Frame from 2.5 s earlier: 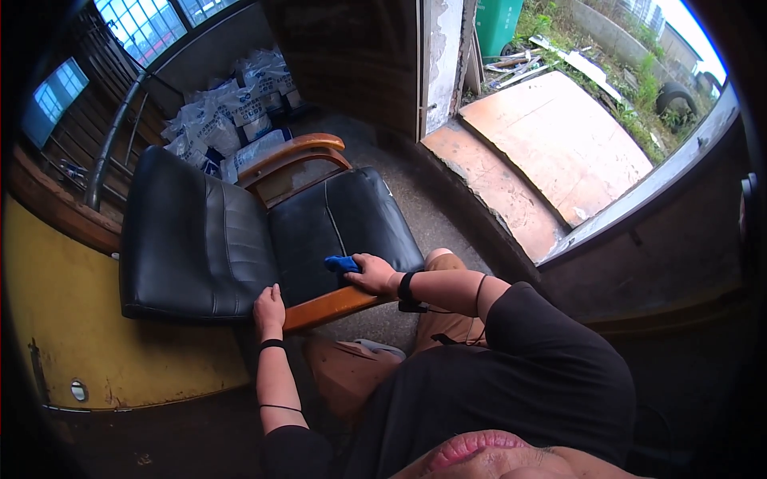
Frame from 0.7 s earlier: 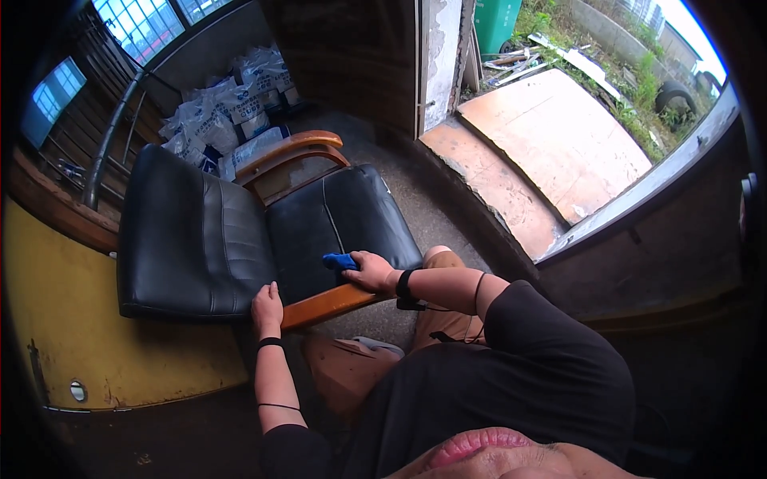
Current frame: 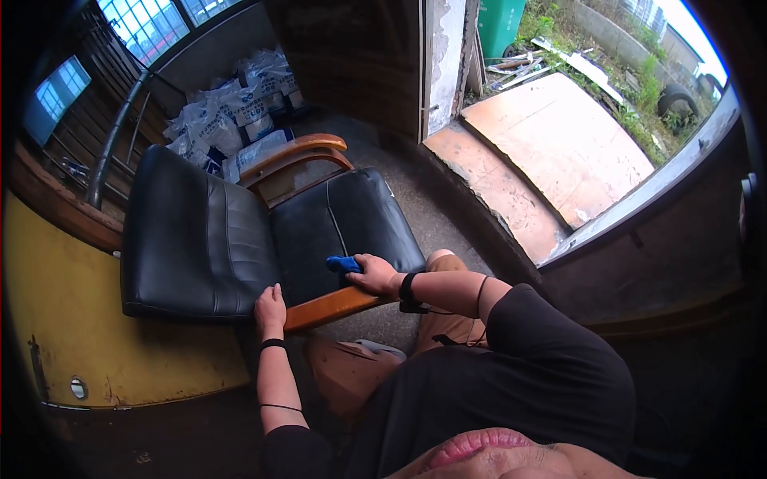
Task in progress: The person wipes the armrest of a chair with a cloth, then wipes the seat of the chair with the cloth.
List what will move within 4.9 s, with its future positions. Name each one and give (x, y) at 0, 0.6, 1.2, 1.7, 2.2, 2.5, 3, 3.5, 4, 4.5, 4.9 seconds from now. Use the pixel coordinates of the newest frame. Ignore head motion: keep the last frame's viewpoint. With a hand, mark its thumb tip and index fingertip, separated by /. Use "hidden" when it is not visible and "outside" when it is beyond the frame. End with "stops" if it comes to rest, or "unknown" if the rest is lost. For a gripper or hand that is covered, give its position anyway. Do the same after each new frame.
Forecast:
blue cloth: (344, 263) (341, 265) (345, 265) (351, 270) (344, 219) (337, 192) (321, 191) (323, 211) (326, 284) (324, 288) (303, 213)
left hand: (277, 284)/(276, 294) (276, 285)/(276, 296) (286, 287)/(284, 302) (294, 299)/(291, 313) (295, 300)/(292, 312) (299, 303)/(295, 316) stops
right hand: (348, 275)/(355, 266) (346, 277)/(352, 267) (349, 272)/(357, 264) (357, 275)/(364, 268) (343, 219)/(352, 210) (328, 187)/(328, 172) (325, 204)/(321, 194) (321, 203)/(318, 192) (327, 265)/(316, 264) (332, 288)/(320, 286) (306, 223)/(302, 220)

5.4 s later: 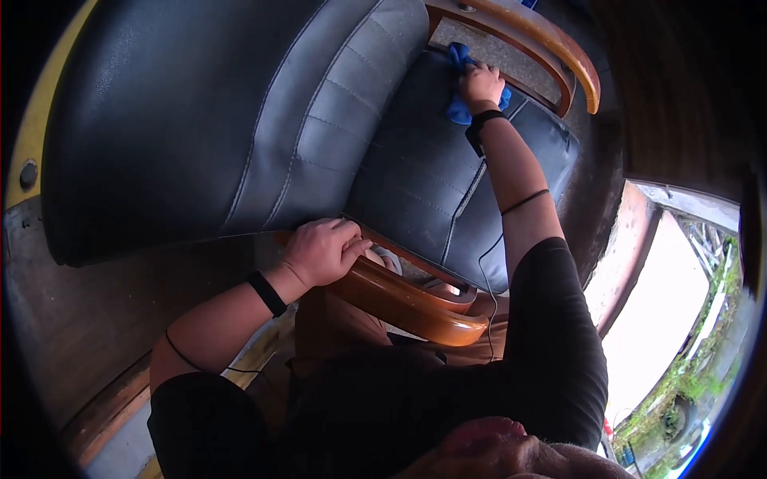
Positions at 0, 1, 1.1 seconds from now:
blue cloth: (465, 81) (437, 71) (446, 68)
right hand: (458, 77)/(459, 71) (431, 74)/(428, 72) (444, 75)/(440, 72)

